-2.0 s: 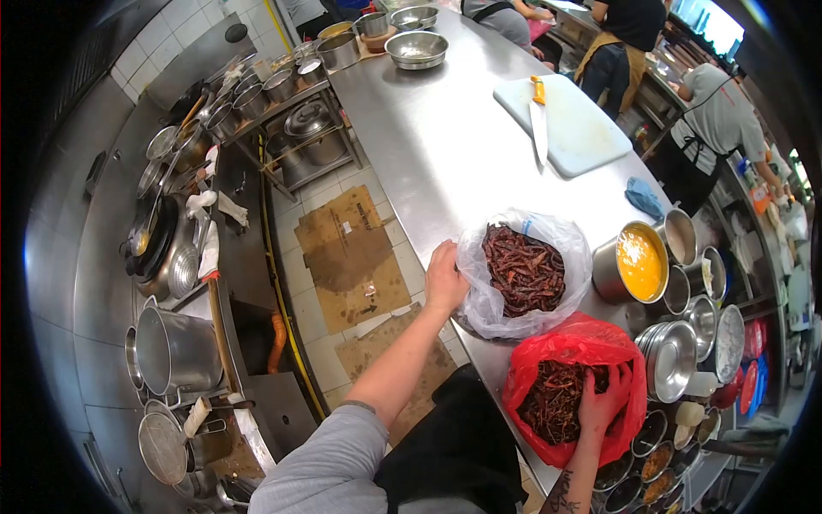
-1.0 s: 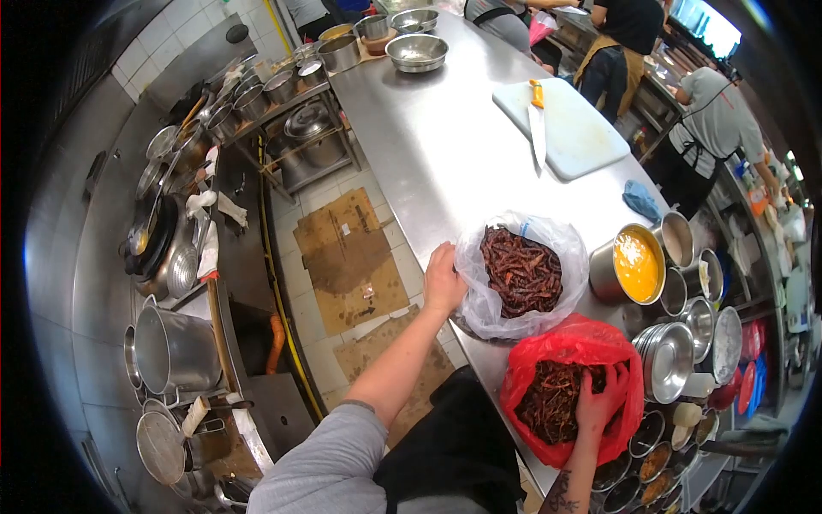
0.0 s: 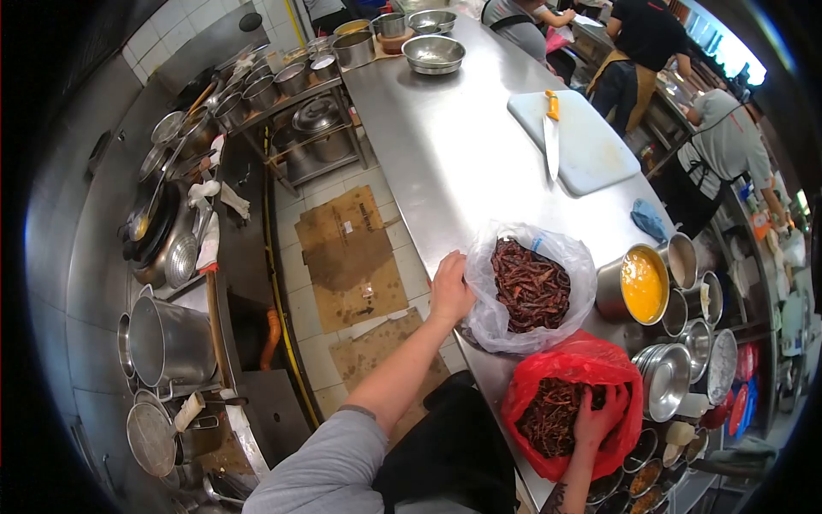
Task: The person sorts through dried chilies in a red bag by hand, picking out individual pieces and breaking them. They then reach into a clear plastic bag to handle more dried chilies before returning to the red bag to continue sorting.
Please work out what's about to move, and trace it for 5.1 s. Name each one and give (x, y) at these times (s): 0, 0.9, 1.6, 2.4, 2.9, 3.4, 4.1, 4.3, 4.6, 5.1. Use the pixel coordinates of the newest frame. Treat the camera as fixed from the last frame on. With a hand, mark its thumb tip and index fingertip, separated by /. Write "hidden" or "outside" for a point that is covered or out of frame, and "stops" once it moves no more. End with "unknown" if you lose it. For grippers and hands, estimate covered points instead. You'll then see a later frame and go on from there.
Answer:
left hand: (476, 275)/(468, 261) (476, 276)/(467, 261) (474, 275)/(467, 260) (477, 276)/(468, 260) (477, 275)/(469, 260) (475, 275)/(468, 260) (539, 296)/(544, 260) (541, 386)/(580, 355) (540, 398)/(576, 347) (561, 433)/(594, 401)
right hand: (589, 391)/(610, 379) (589, 391)/(610, 379) (588, 391)/(609, 379) (588, 390)/(611, 376) (587, 390)/(611, 376) (589, 389)/(609, 377) (589, 390)/(609, 378) (588, 389)/(609, 376) (587, 393)/(609, 379) (584, 415)/(599, 399)

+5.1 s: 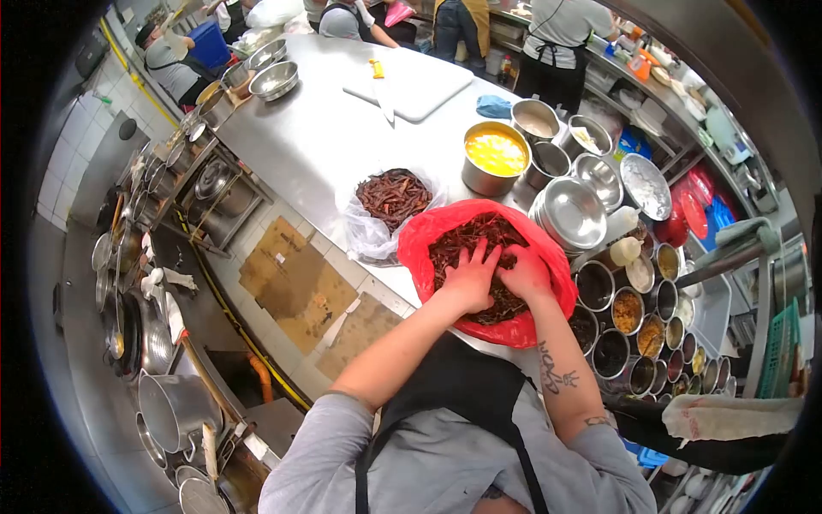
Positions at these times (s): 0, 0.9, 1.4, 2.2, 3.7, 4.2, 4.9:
left hand: (484, 295)/(494, 253) (486, 258)/(488, 237) (484, 273)/(492, 250) (508, 278)/(514, 273) (510, 255)/(507, 255) (506, 244)/(505, 250) (507, 247)/(507, 250)
right hand: (497, 271)/(506, 253) (517, 253)/(530, 244) (517, 271)/(525, 261) (511, 261)/(515, 253) (513, 255)/(512, 258) (500, 266)/(500, 269) (506, 268)/(503, 268)

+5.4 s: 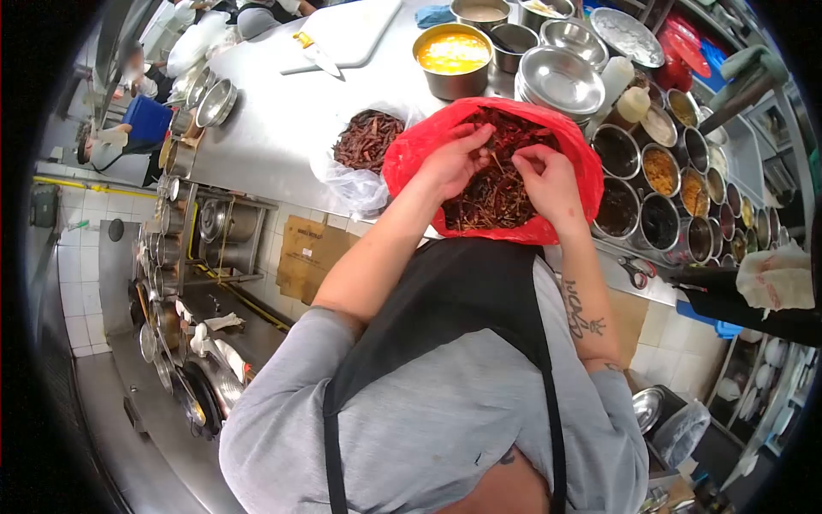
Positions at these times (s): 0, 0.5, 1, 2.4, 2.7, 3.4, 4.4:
handful of dried red chilies: (478, 153) (492, 162) (475, 155) (471, 163) (477, 160) (485, 167) (491, 170)
left hand: (486, 129)/(489, 130) (496, 138)/(498, 142) (475, 133)/(479, 138) (492, 157)/(493, 163) (499, 157)/(499, 159) (485, 142)/(486, 146) (508, 176)/(506, 170)
right hand: (516, 164)/(518, 158) (508, 161)/(507, 162) (511, 188)/(509, 162) (512, 155)/(513, 145) (514, 155)/(514, 151) (504, 162)/(503, 163) (506, 158)/(507, 157)

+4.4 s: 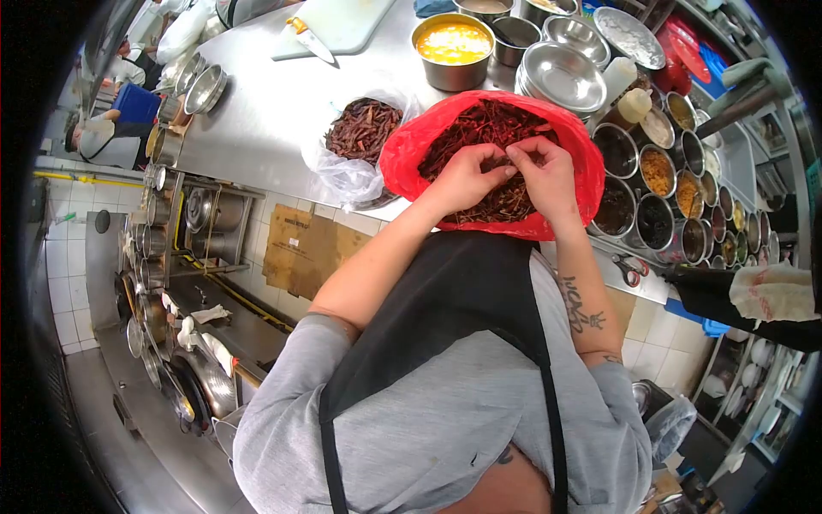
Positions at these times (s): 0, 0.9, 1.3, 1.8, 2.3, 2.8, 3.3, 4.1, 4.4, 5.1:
handful of dried red chilies: (492, 164) (473, 143) (451, 156) (471, 145) (467, 146) (460, 169) (459, 154) (477, 149) (474, 150) (470, 158)
left hand: (509, 172)/(506, 165) (485, 131)/(499, 132) (451, 124)/(472, 122) (485, 137)/(488, 140) (482, 138)/(489, 145) (461, 131)/(464, 155) (482, 143)/(485, 142) (494, 144)/(496, 150) (494, 148)/(494, 150) (492, 166)/(490, 163)
right hand: (508, 153)/(509, 152) (516, 153)/(517, 149) (516, 182)/(517, 174) (501, 153)/(504, 150) (501, 159)/(499, 157) (495, 150)/(501, 143) (488, 151)/(488, 149) (503, 144)/(503, 144) (500, 144)/(500, 145) (499, 154)/(499, 160)

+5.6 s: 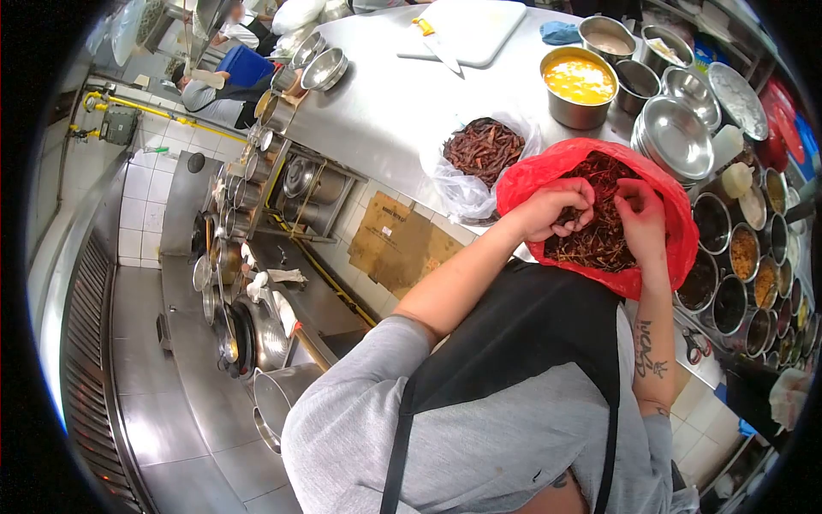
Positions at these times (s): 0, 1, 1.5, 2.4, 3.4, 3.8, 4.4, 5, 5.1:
handful of dried red chilies: (569, 216) (582, 200) (578, 182) (568, 198) (567, 200) (573, 186) (573, 191) (574, 177) (567, 183)
left hand: (590, 198)/(589, 203) (598, 211)/(595, 206) (594, 185)/(591, 187) (576, 174)/(579, 190) (576, 177)/(580, 189) (595, 189)/(598, 185) (591, 192)/(601, 196) (588, 161)/(595, 172) (572, 157)/(583, 166)
right hand: (615, 198)/(616, 186) (604, 199)/(603, 191) (598, 205)/(598, 205) (611, 212)/(611, 201) (613, 199)/(618, 194) (606, 197)/(603, 189) (622, 205)/(619, 184) (615, 194)/(611, 183) (603, 199)/(598, 191)

